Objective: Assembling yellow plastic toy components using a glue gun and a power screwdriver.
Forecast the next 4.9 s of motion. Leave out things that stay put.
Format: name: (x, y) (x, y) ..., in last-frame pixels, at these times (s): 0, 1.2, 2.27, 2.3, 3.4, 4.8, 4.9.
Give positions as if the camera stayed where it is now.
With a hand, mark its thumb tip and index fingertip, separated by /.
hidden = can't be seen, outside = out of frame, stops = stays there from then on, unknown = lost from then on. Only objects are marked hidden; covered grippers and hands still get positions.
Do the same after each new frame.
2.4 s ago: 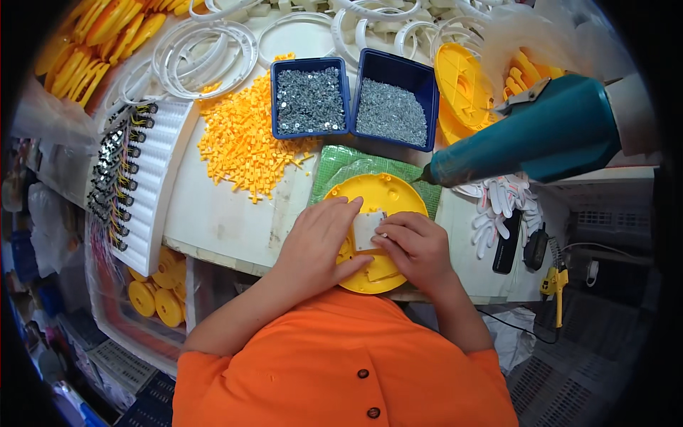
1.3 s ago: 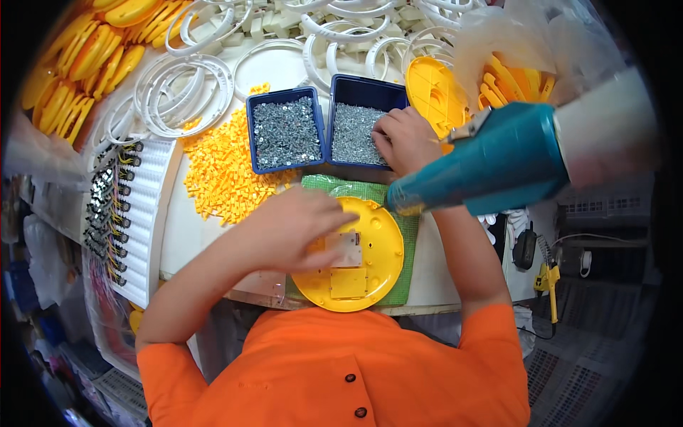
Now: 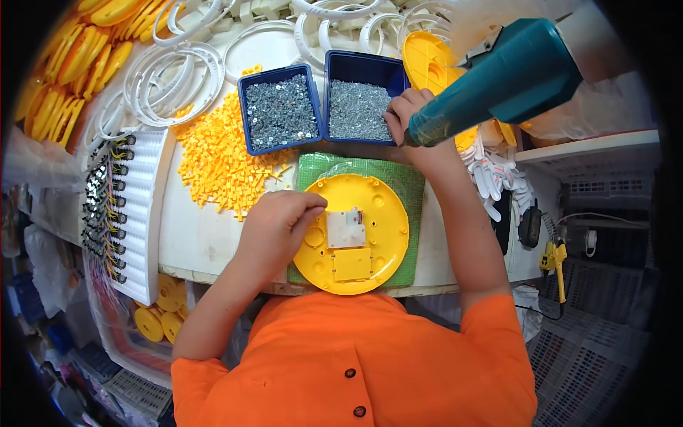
teal power screwdriver: (502, 81) (502, 81) (486, 162) (481, 169) (462, 235) (408, 176) (402, 180)
left hand: (318, 213)/(317, 207) (352, 116)/(347, 109) (331, 254)/(333, 239) (331, 254)/(335, 236) (370, 240)/(375, 187) (335, 273)/(339, 247) (336, 273)/(339, 247)
right hand: (390, 116)/(393, 111) (370, 250)/(373, 244) (525, 208)/(406, 136) (519, 212)/(408, 145) (477, 240)/(400, 194) (432, 193)/(340, 156) (421, 191)/(336, 165)

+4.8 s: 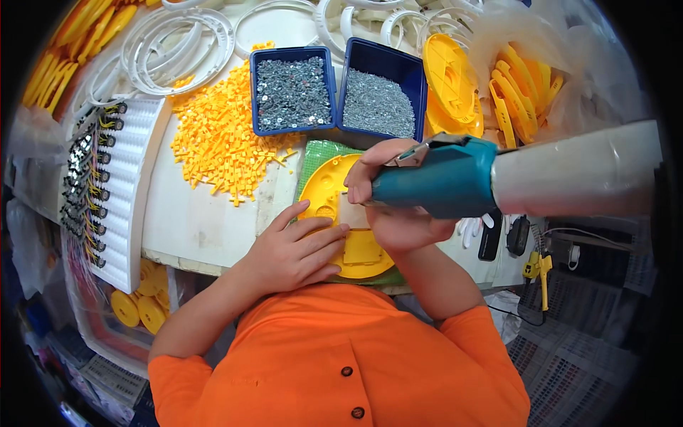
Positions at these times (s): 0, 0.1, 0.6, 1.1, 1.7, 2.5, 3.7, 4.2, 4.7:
teal power screwdriver: (432, 178) (426, 181) (461, 244) (457, 224) (535, 128) (535, 128) (535, 128) (524, 125) (478, 208)
small round speaker with wires and circuit board: hidden hidden hidden hidden (119, 112) (312, 279) (334, 220) stops
left hand: (332, 268)/(339, 241) (333, 268)/(340, 242) (336, 271)/(333, 244) (338, 264)/(333, 243) (117, 119)/(115, 113) (296, 279)/(306, 282) (281, 100)/(279, 94) (324, 206)/(326, 196) (334, 230)/(339, 222)
right hand: (461, 200)/(364, 148) (450, 196)/(358, 157) (482, 244)/(385, 200) (477, 266)/(399, 177) (468, 208)/(488, 177) (327, 267)/(309, 274) (438, 193)/(444, 186) (551, 181)/(474, 87) (519, 232)/(419, 154)

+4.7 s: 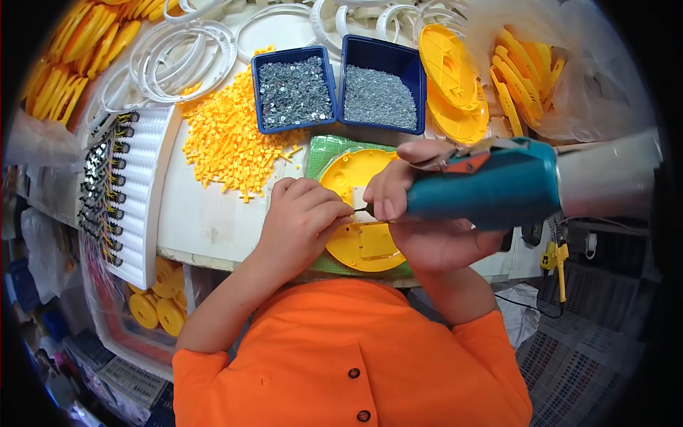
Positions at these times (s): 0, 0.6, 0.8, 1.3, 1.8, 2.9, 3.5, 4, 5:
teal power screwdriver: (480, 189) (469, 190) (461, 177) (448, 172) (425, 176) (451, 165) (453, 177) (458, 193) (454, 205)
left hand: (342, 221)/(346, 213) (345, 223)/(345, 190) (342, 215)/(334, 170) (344, 216)/(336, 168) (342, 213)/(335, 171) (303, 138)/(298, 133) (347, 217)/(348, 209) (335, 259)/(342, 202) (339, 255)/(347, 206)
right hand: (520, 206)/(409, 134) (501, 208)/(394, 142) (491, 203)/(391, 135) (480, 200)/(378, 139) (457, 185)/(363, 140) (494, 200)/(384, 136) (505, 217)/(392, 143) (502, 226)/(417, 153) (470, 225)/(382, 175)

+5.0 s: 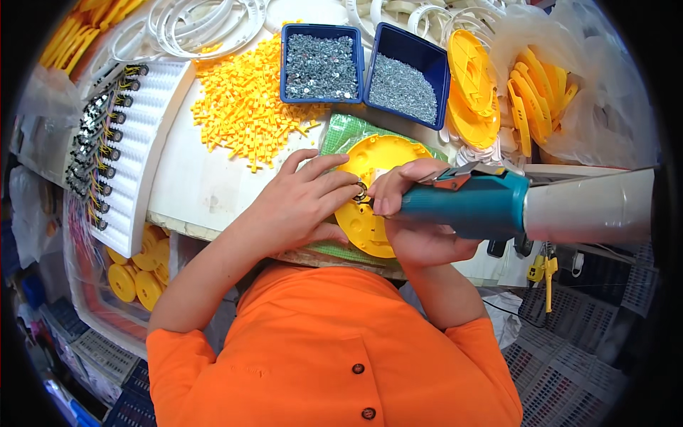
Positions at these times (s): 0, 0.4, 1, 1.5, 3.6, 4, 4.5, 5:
teal power screwdriver: (464, 203) (445, 209) (498, 55) stops
yellow soldering gun: (550, 272) (550, 272) (550, 272) (550, 272) (550, 272) (550, 272) (543, 270) (517, 270)
left hand: (342, 240)/(357, 190) (341, 239)/(354, 188) (293, 183)/(295, 169) (288, 193)/(310, 187) (271, 199)/(303, 173) (294, 199)/(302, 193) (277, 191)/(289, 186) (332, 196)/(334, 185)
right hand: (489, 221)/(410, 161) (463, 207)/(383, 163) (473, 212)/(483, 198) (497, 217)/(508, 209) (494, 208)/(507, 204) (519, 242)/(521, 235) (544, 273)/(543, 271) (518, 283)/(531, 271)

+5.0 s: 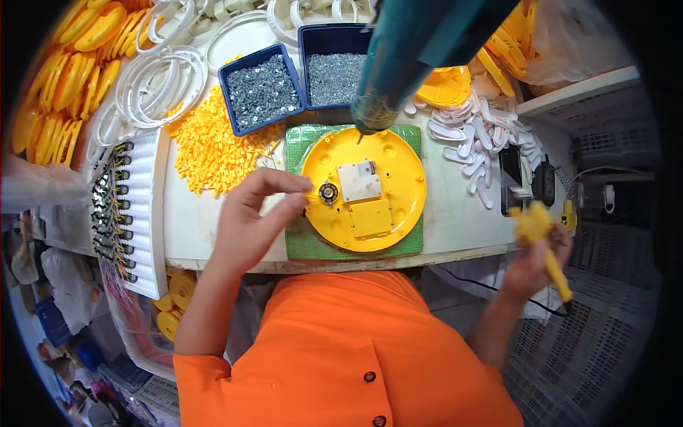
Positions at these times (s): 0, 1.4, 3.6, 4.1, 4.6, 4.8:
small round speaker with wires and circuit board: (328, 192) (329, 176) (327, 175) (326, 175) (331, 175) (333, 175)
yellow soldering gun: (537, 230) (383, 232) (459, 211) (489, 217) (482, 238) (479, 240)
left hand: (301, 205)/(300, 194) (334, 206)/(332, 203) (299, 194)/(294, 180) (258, 214)/(267, 204) (248, 187)/(238, 178) (270, 167)/(260, 143)
right hand: (543, 243)/(555, 226) (407, 263)/(423, 235) (485, 242)/(497, 200) (496, 245)/(509, 211) (475, 265)/(487, 232) (472, 268)/(485, 235)

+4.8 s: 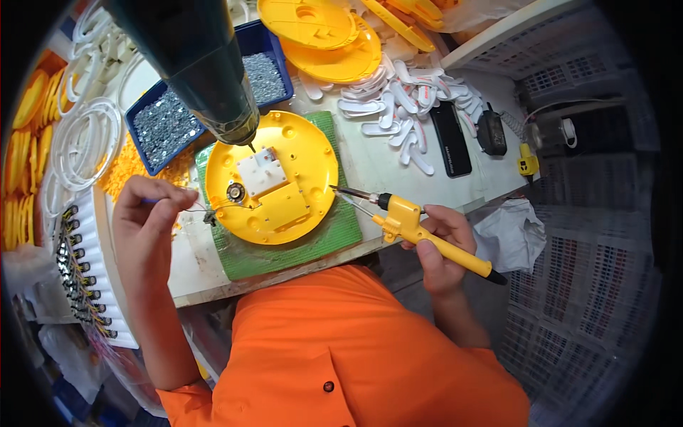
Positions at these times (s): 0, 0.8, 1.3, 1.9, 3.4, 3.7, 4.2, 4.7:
round yellow plastic toy base: (271, 177) (271, 177) (271, 177) (271, 177) (272, 199) (265, 204) stops
small round speaker with wires and circuit board: (236, 192) (239, 190) (239, 191) (239, 190) (231, 210) (232, 210) (233, 209) hidden
yellow soldering gun: (404, 221) (376, 245) (370, 246) (367, 246) (350, 155) (358, 159) (342, 155) (385, 176)
left hand: (172, 205)/(162, 183) (295, 219)/(295, 213) (295, 217)/(294, 212) (298, 218)/(296, 213) (149, 242)/(143, 239) (260, 229)/(251, 200) (295, 225)/(294, 216) (259, 197)/(250, 195)
right hand: (419, 245)/(425, 206) (385, 273)/(400, 246) (380, 276)/(394, 243) (378, 278)/(392, 254) (341, 201)/(334, 170) (346, 211)/(346, 183) (322, 216)/(333, 180) (406, 198)/(406, 155)

